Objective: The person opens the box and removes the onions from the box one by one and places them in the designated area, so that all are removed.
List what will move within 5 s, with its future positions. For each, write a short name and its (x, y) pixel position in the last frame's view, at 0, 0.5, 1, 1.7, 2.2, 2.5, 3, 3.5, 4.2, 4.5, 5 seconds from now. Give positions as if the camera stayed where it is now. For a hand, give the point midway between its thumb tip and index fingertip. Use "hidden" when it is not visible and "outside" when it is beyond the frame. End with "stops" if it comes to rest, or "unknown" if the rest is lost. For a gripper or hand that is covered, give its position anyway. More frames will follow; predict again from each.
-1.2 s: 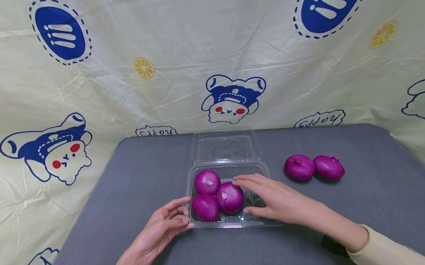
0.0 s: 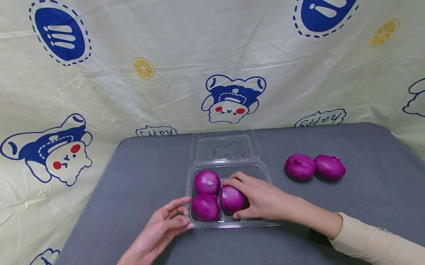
purple onion: (232, 198) (235, 191) (237, 189) (260, 189) (279, 182) (295, 178) (319, 178) (339, 175) (362, 170) (366, 168) (360, 166)
right hand: (234, 200) (236, 195) (241, 190) (265, 192) (281, 186) (290, 180) (314, 179) (340, 177) (360, 169) (364, 167) (360, 165)

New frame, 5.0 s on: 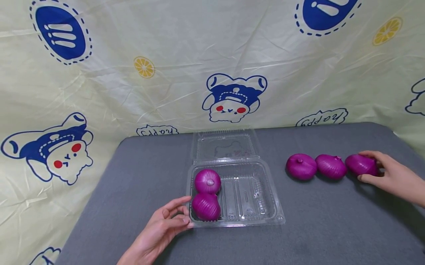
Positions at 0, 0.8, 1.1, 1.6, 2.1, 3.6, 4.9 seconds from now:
right hand: (362, 165) (361, 165) (363, 165) (361, 163) (341, 162) (256, 192) (217, 206)

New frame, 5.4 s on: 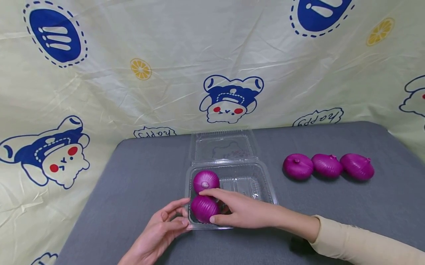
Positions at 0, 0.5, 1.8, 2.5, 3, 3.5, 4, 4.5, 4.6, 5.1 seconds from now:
purple onion: (205, 208) (205, 208) (222, 203) (246, 196) (266, 193) (289, 188) (302, 191) (307, 191) stops
right hand: (212, 205) (211, 203) (231, 202) (254, 194) (275, 192) (297, 190) (308, 194) (311, 195) stops

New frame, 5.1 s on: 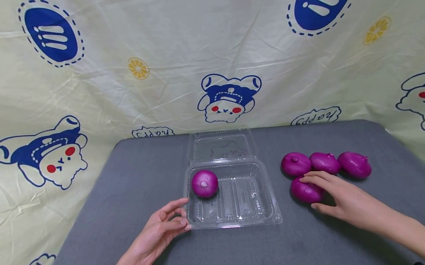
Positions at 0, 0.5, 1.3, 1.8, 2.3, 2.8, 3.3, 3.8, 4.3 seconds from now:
purple onion: (205, 183) (205, 183) (205, 183) (205, 183) (205, 183) (205, 183) (205, 185) (205, 206) (207, 209)
right hand: (311, 194) (312, 192) (299, 184) (273, 185) (245, 186) (222, 187) (215, 184) (214, 203) (214, 208)

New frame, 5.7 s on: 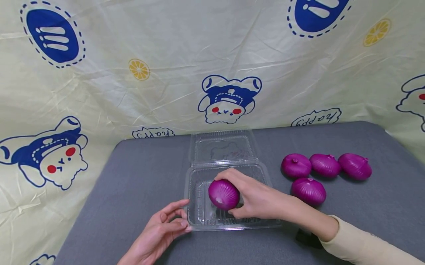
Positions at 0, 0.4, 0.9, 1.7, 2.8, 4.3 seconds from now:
purple onion: (224, 194) (229, 195) (239, 196) (271, 196) (332, 179) hidden
right hand: (229, 196) (233, 197) (242, 199) (269, 198) (328, 181) unknown

